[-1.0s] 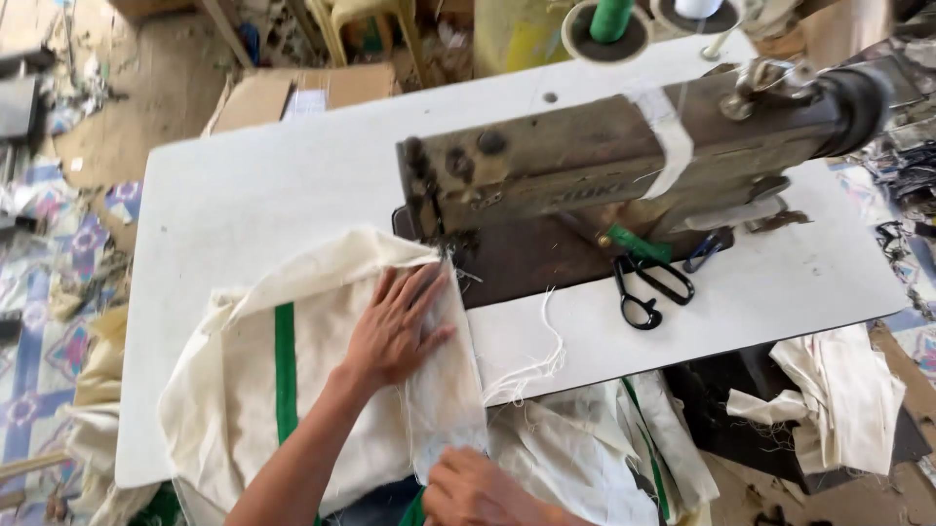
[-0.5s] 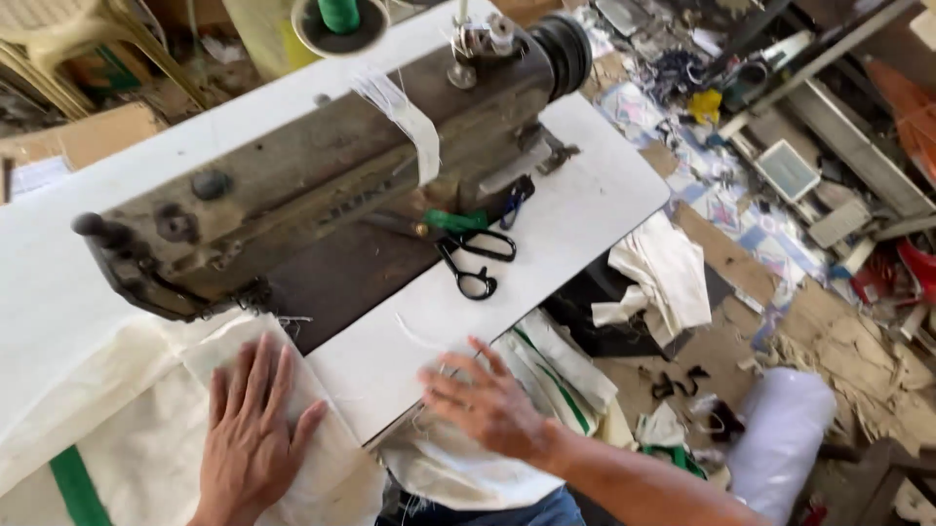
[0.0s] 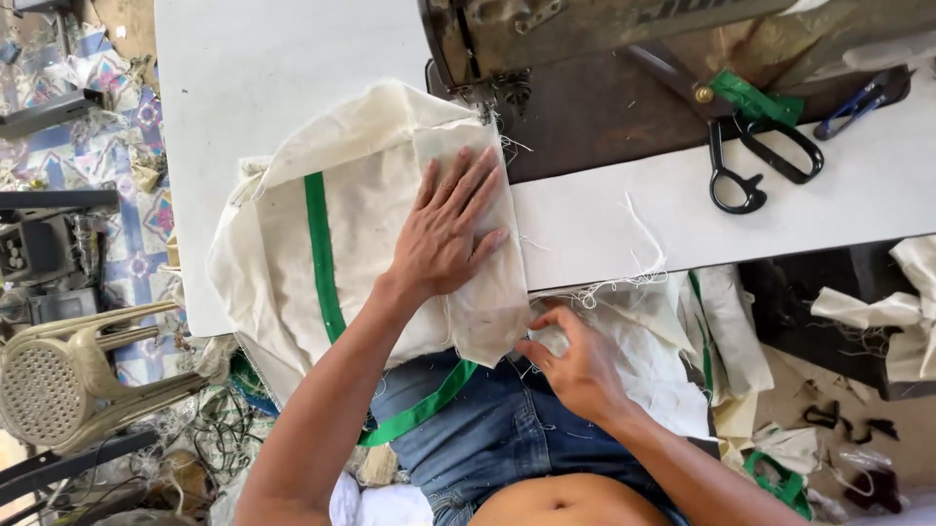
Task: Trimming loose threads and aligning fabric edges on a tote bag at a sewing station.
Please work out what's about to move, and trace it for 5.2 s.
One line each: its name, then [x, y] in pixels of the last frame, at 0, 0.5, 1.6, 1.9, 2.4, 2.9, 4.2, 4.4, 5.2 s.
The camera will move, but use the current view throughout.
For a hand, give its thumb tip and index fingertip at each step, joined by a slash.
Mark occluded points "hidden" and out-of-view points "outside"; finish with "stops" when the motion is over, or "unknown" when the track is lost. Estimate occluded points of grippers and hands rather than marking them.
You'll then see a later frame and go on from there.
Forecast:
cream tote bag with green straps: [373, 241] [384, 247] [389, 237] [389, 236] [372, 238] [369, 237] [382, 240] [377, 240] [401, 243]
bunch of loose white threads: [638, 269] [638, 269] [618, 285] [618, 286] [588, 401] [745, 469] hidden hidden hidden
left hand: [508, 235]/[500, 170] [490, 225]/[497, 168] [491, 225]/[493, 172] [489, 226]/[494, 172] [488, 229]/[490, 174] [487, 228]/[490, 173] [489, 226]/[491, 169] [486, 227]/[491, 171] [513, 403]/[523, 389]
right hand: [516, 346]/[535, 328] [526, 337]/[539, 322] [548, 316]/[564, 309] [547, 298]/[553, 308] [621, 428]/[625, 431] [816, 498]/[810, 483] [499, 346]/[524, 333] [512, 374]/[535, 385] [518, 408]/[530, 434]

